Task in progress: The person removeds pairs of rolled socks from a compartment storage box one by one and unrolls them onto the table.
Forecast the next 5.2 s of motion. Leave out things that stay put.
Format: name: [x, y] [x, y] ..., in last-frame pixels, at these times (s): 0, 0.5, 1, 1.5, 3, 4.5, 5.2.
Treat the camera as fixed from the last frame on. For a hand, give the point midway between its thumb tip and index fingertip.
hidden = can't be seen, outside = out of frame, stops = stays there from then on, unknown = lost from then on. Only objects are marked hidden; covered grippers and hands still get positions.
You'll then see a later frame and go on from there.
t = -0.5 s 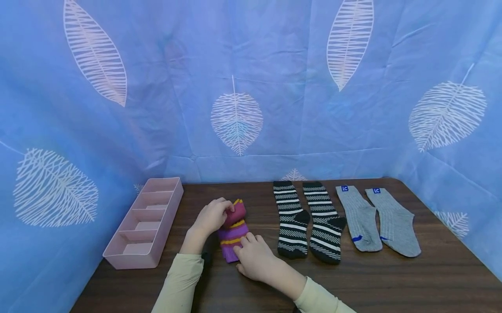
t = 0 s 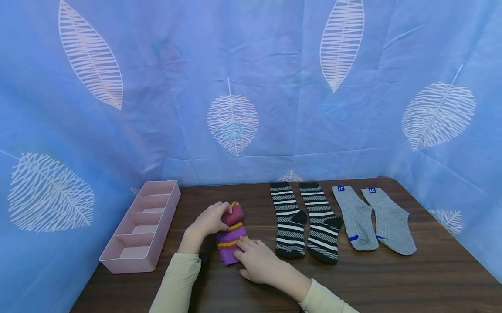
magenta sock with purple and yellow cuff: [231, 230] [230, 227] [230, 225] [230, 223] [223, 214] [224, 216] [221, 220]
magenta sock with purple and yellow cuff: [231, 231] [230, 228] [230, 227] [230, 225] [223, 216] [224, 218] [221, 221]
left hand: [236, 222] [232, 213] [226, 208] [228, 205] [213, 185] [204, 208] [200, 238]
right hand: [243, 266] [240, 268] [240, 268] [241, 267] [241, 267] [250, 245] [254, 215]

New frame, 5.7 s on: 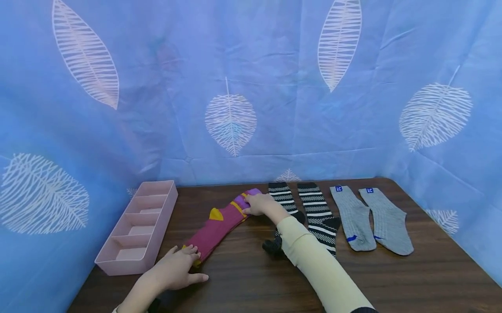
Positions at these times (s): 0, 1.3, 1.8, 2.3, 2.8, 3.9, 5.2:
magenta sock with purple and yellow cuff: [220, 226] [245, 228] [248, 226] [250, 225] [249, 223] [250, 220] [211, 223]
magenta sock with purple and yellow cuff: [220, 228] [245, 229] [248, 226] hidden hidden [251, 232] [251, 232]
left hand: [209, 268] [266, 277] [271, 270] [267, 283] [270, 274] [268, 266] [230, 285]
right hand: [248, 206] [251, 199] [252, 197] [254, 193] [258, 190] [253, 184] unknown

